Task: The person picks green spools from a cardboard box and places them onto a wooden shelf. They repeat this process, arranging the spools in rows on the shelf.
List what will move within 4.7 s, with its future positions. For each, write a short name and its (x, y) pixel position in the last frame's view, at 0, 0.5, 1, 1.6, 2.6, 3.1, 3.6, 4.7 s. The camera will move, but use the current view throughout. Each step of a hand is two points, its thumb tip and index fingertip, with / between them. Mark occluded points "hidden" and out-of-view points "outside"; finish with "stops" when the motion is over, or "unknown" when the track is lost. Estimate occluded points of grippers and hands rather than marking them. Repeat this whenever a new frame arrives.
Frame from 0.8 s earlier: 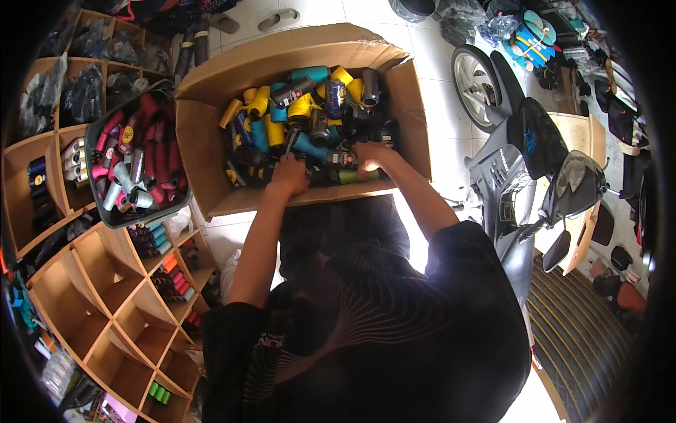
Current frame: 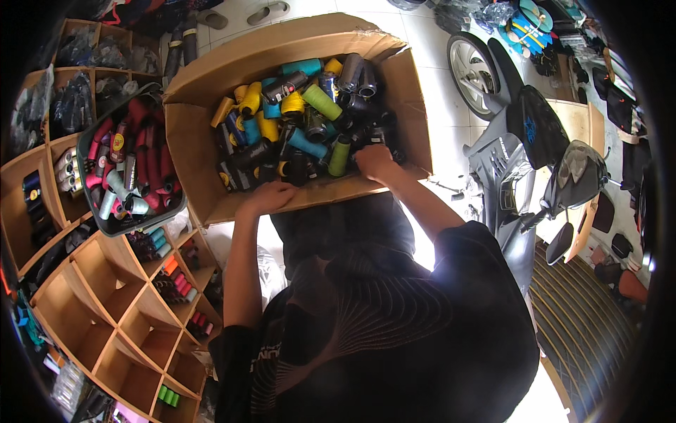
light green thread spool: (339, 157) (330, 164) (329, 167) stops
wrapped navy thread spool: (330, 87) (330, 87) (330, 87) (330, 87) (330, 87) (325, 88) (327, 109) (331, 114)
wrapped black thread spool: (315, 123) (315, 123) (315, 123) (315, 123) (315, 123) (315, 123) (315, 123) (297, 152)
left hand: (292, 191)/(293, 189) (290, 190)/(291, 186) (317, 153)/(320, 135) (314, 169)/(314, 160) (300, 177)/(305, 167) (256, 162)/(250, 147) (295, 103)/(286, 72) (307, 174)/(296, 148)
right hand: (363, 168)/(361, 164) (337, 163)/(333, 158) (315, 167)/(323, 136) (352, 155)/(356, 128) (355, 170)/(356, 151) (328, 105)/(332, 87) (350, 131)/(337, 103) (307, 94)/(310, 85)

